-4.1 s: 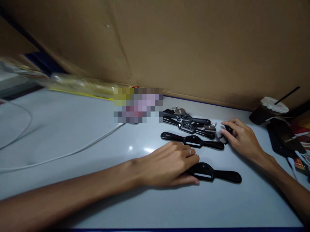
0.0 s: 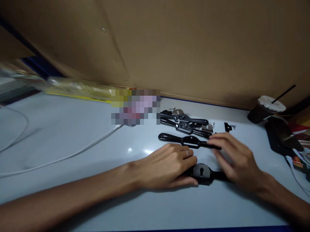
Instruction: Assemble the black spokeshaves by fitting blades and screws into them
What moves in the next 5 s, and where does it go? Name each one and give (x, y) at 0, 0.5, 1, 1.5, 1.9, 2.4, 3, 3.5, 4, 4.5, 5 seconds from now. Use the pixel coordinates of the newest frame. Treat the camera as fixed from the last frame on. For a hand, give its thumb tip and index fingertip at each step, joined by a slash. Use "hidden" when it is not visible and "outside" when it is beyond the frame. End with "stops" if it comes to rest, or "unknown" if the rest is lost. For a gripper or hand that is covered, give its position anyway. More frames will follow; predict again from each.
black blade clamp cap: (228, 127) (228, 129) (232, 139) (225, 148) (216, 154) (216, 150) (201, 167) (199, 174) stops
left hand: (198, 182)/(187, 169) (197, 182)/(186, 170) (197, 182)/(186, 170) (197, 182)/(187, 170) (197, 183)/(186, 170) (198, 183)/(186, 170) (199, 183)/(188, 170) (198, 183)/(186, 170) (194, 166)/(186, 168) (189, 160)/(186, 168) (188, 161)/(186, 168)
right hand: (218, 150)/(205, 144) (229, 130)/(221, 127) (232, 141)/(233, 140) (220, 148)/(212, 136) (217, 155)/(203, 151) (220, 153)/(210, 145) (207, 162)/(205, 165) (206, 171)/(196, 175) outside/(102, 223) outside/(90, 225) outside

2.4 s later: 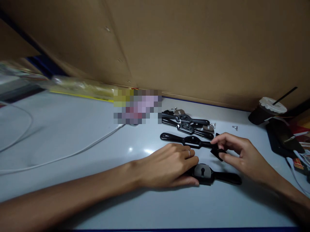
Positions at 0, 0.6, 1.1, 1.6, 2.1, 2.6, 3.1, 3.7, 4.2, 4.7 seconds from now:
black spokeshave body: (203, 175) (204, 176) (202, 176) (204, 174) (203, 169) (203, 170) (203, 175) stops
black blade clamp cap: (217, 151) (203, 167) (201, 174) stops
silver thumb screw: (235, 128) (235, 128) (235, 128) (235, 128) (235, 128) (235, 128) (236, 131) (238, 133) (223, 143) (203, 170)
left hand: (199, 183)/(188, 170) (200, 183)/(189, 169) (199, 183)/(188, 170) (195, 166)/(187, 167) (190, 160)/(187, 168) (190, 161)/(187, 168) (200, 176)/(189, 168) (199, 182)/(187, 170) stops
right hand: (221, 153)/(212, 146) (209, 162)/(207, 165) (208, 171)/(198, 175) outside/(105, 221) outside/(93, 223) (53, 231)/outside (179, 137)/(189, 142) (241, 135)/(236, 136) (228, 141)/(220, 143) (210, 168)/(205, 171)

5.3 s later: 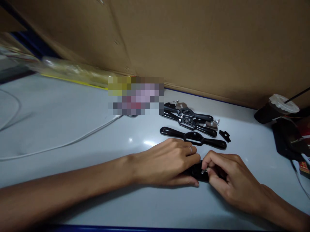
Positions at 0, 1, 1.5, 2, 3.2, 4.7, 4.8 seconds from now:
silver thumb screw: (203, 171) (203, 167) (200, 169) hidden (203, 166) stops
right hand: (212, 172)/(206, 175) (207, 167)/(198, 173) (206, 165)/(202, 173) (202, 166)/(199, 174) (207, 159)/(210, 172) (206, 159)/(211, 171) (208, 160)/(211, 174)

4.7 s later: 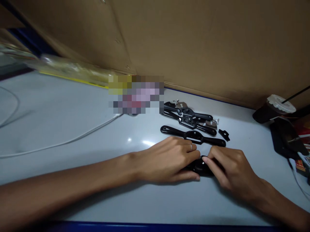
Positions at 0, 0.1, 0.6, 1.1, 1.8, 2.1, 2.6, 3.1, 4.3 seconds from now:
right hand: (206, 157)/(211, 169) (208, 158)/(211, 171) (206, 162)/(214, 175) (209, 162)/(206, 167) (212, 151)/(218, 167) (212, 153)/(214, 167) (212, 154)/(215, 169) (215, 157)/(221, 173) (213, 161)/(211, 171)

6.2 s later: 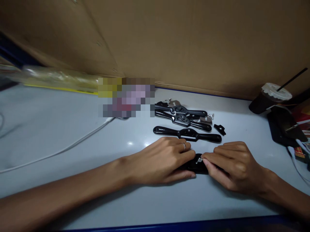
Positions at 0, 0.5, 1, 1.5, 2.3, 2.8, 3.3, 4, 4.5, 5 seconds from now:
black spokeshave body: (199, 164) (198, 165) (199, 165) (199, 165) (200, 165) (200, 165) (200, 166) (197, 167) (195, 169) (201, 168)
left hand: (195, 172)/(185, 164) (195, 173)/(184, 164) (195, 172)/(185, 164) (196, 172)/(185, 164) (196, 173)/(185, 164) (195, 172)/(186, 163) (197, 174)/(184, 165) (193, 172)/(184, 167) (198, 176)/(186, 172) (197, 175)/(186, 170)
right hand: (206, 157)/(208, 168) (205, 160)/(207, 170) (207, 156)/(204, 163) (204, 165)/(208, 176) (206, 158)/(210, 172) (207, 155)/(211, 168) (207, 157)/(213, 173) (197, 162)/(208, 169) (200, 162)/(207, 173) (210, 145)/(222, 162)

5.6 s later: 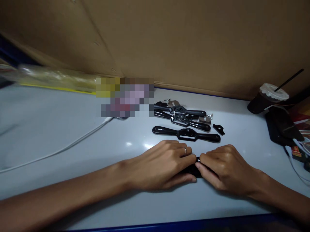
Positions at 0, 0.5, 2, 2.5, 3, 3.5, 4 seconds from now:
black spokeshave body: (196, 169) (195, 168) (232, 110) stops
black spokeshave body: (187, 134) (187, 134) (188, 136) (198, 156) stops
black blade clamp cap: (218, 129) (218, 129) (218, 129) (218, 129) (220, 129) (220, 129) (211, 135)
left hand: (198, 176)/(185, 169) (199, 176)/(186, 170) (182, 138)/(187, 133) (190, 158)/(197, 150) (188, 160)/(198, 153) stops
right hand: (199, 162)/(207, 172) (201, 159)/(205, 171) (241, 110)/(240, 114) (245, 110)/(243, 111) (218, 132)/(223, 130) (221, 133)/(222, 129) (212, 135)/(212, 136)

